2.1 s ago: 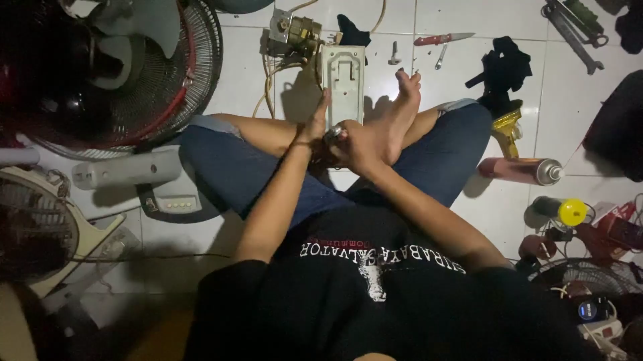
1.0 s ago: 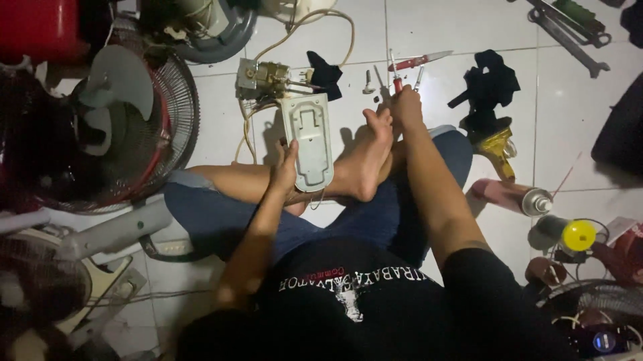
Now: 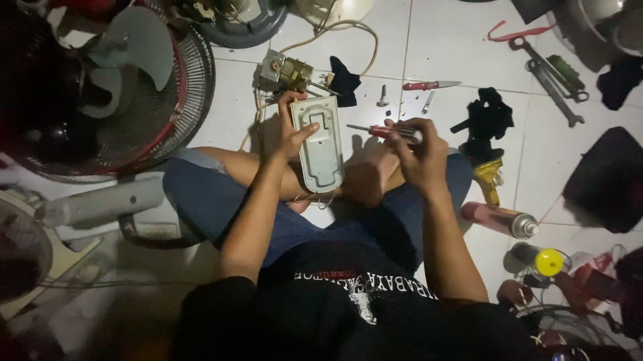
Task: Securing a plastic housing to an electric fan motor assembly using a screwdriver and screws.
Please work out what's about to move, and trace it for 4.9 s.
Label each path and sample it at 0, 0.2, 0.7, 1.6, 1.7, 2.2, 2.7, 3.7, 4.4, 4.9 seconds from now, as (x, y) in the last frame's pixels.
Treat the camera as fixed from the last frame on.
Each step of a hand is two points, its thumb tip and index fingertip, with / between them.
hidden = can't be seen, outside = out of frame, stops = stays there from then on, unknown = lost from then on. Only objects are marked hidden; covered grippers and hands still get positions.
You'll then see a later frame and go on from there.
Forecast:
white plastic fan housing: (318, 143) (321, 145) (327, 147) stops
red-handled screwdriver: (384, 131) (359, 123) (337, 121) (335, 117) (331, 119) (328, 121) (326, 119) (323, 118) (334, 118) (322, 120)
left hand: (322, 125)/(300, 95) (324, 126)/(305, 93) (324, 127)/(309, 102) (324, 128)/(312, 101) (326, 129)/(312, 99) (323, 128)/(310, 100) (330, 130)/(315, 98) (332, 131)/(318, 98) (326, 127)/(313, 96) (322, 132)/(311, 97)
right hand: (389, 133)/(401, 123) (361, 129)/(373, 118) (334, 125)/(341, 115) (336, 112)/(351, 108) (332, 122)/(343, 113) (334, 129)/(337, 114) (334, 132)/(327, 117) (340, 125)/(323, 120) (344, 122)/(335, 98) (334, 131)/(319, 125)

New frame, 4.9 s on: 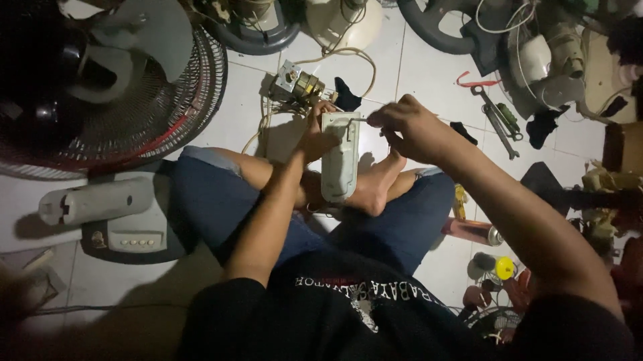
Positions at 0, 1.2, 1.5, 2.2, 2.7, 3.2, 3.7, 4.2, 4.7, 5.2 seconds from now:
red-handled screwdriver: (374, 120) (379, 120) (379, 122) (421, 106) (367, 100) (368, 99) (385, 101) (400, 136) (396, 136) (394, 134)
right hand: (384, 131)/(371, 124) (384, 130)/(378, 120) (388, 131)/(376, 121) (408, 117)/(399, 120) (357, 125)/(369, 119) (358, 124)/(367, 118) (371, 115)/(381, 116) (403, 143)/(409, 134) (396, 141)/(402, 135) (389, 146)/(390, 130)

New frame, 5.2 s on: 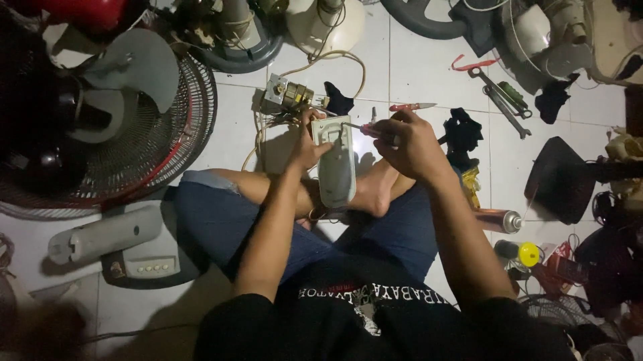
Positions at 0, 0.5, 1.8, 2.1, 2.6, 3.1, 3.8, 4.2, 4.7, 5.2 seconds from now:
red-handled screwdriver: (376, 131) (368, 123) (354, 109) (354, 104) (346, 107) (415, 117) (423, 119) (419, 128) (359, 134) (346, 132)
right hand: (373, 145)/(371, 129) (372, 121)/(378, 110) (346, 126)/(352, 125) (345, 130)/(351, 116) (339, 134)/(346, 116) (402, 130)/(405, 129) (410, 124)/(412, 126) (416, 142)/(420, 124) (364, 141)/(367, 133) (354, 133)/(369, 146)

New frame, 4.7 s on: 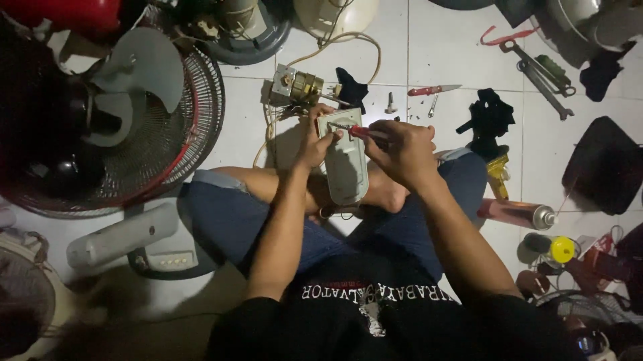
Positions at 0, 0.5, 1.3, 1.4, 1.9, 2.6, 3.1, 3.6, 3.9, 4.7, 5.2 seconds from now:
red-handled screwdriver: (364, 132) (349, 131) (343, 126) (348, 127) (348, 128) (343, 128) (343, 128) (343, 129) (348, 129) (345, 130) (350, 127)
left hand: (342, 128)/(329, 108) (347, 131)/(333, 108) (349, 137)/(336, 112) (347, 137)/(336, 112) (347, 139)/(336, 113) (348, 138)/(335, 112) (347, 139)/(336, 113) (347, 136)/(334, 113) (334, 127)/(331, 117) (330, 129)/(338, 121) (331, 127)/(337, 122)
right hand: (368, 140)/(372, 130) (357, 131)/(374, 145) (345, 116)/(345, 87) (362, 127)/(363, 107) (353, 122)/(356, 103) (357, 141)/(337, 133) (348, 128)/(348, 111) (351, 128)/(345, 108) (359, 133)/(348, 112) (346, 130)/(346, 106) (357, 124)/(354, 107)

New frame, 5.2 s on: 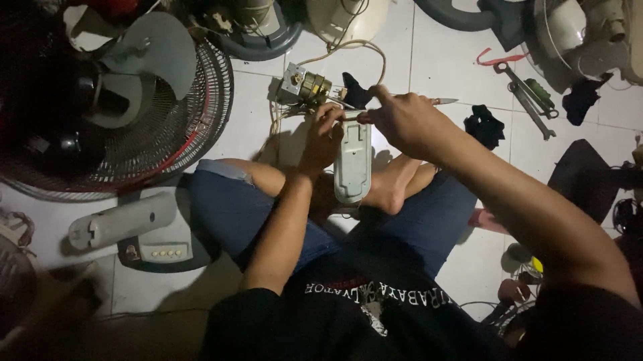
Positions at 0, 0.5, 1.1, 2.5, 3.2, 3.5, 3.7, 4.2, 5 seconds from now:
white plastic fan housing: (353, 157) (351, 158) (351, 157) (347, 151) (349, 150) (343, 149) (340, 149) (344, 149) (347, 149)
red-handled screwdriver: (366, 118) (362, 118) (362, 118) (456, 133) (443, 139) (443, 139) (443, 139) (441, 138) (422, 155)
left hand: (341, 121)/(346, 118) (341, 123)/(348, 118) (342, 124)/(347, 117) (334, 115)/(334, 113) (339, 110)/(339, 109) (332, 113)/(332, 111) (328, 112)/(321, 109) (326, 118)/(326, 115) (338, 103)/(334, 101)
right hand: (373, 116)/(370, 99) (376, 122)/(370, 120) (381, 124)/(367, 117) (465, 143)/(472, 141) (454, 146)/(454, 142) (455, 145)/(455, 141) (454, 145)/(454, 142) (453, 144)/(453, 141) (429, 164)/(435, 154)

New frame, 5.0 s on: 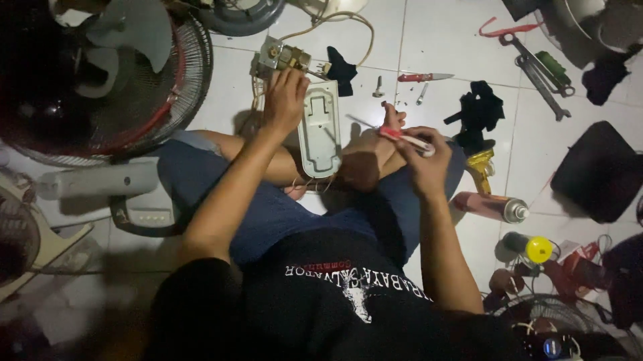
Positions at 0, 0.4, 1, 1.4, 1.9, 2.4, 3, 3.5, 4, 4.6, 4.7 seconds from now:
white plastic fan housing: (320, 129) (318, 133) (318, 141) (314, 143) (312, 140) (312, 144) (318, 129) (320, 133) (327, 132) (333, 133) (333, 133)
red-handled screwdriver: (394, 135) (358, 106) (320, 93) (434, 110) (410, 127) (426, 118) (423, 152) (344, 147) (343, 146) (346, 135) (344, 135)
left hand: (307, 81)/(304, 79) (309, 87)/(306, 91) (304, 93)/(303, 97) (301, 118)/(278, 102) (299, 114)/(289, 112) (292, 118)/(305, 121) (336, 131)/(320, 132) (340, 136)/(316, 130) (339, 139)/(328, 133) (345, 140)/(329, 134) (339, 142)/(331, 137)
right hand: (400, 145)/(408, 134) (341, 111)/(352, 101) (316, 108)/(319, 86) (432, 84)/(429, 86) (406, 106)/(408, 111) (442, 94)/(437, 99) (413, 146)/(410, 143) (343, 147)/(342, 133) (343, 151)/(344, 138) (342, 131)/(355, 139) (340, 135)/(357, 136)

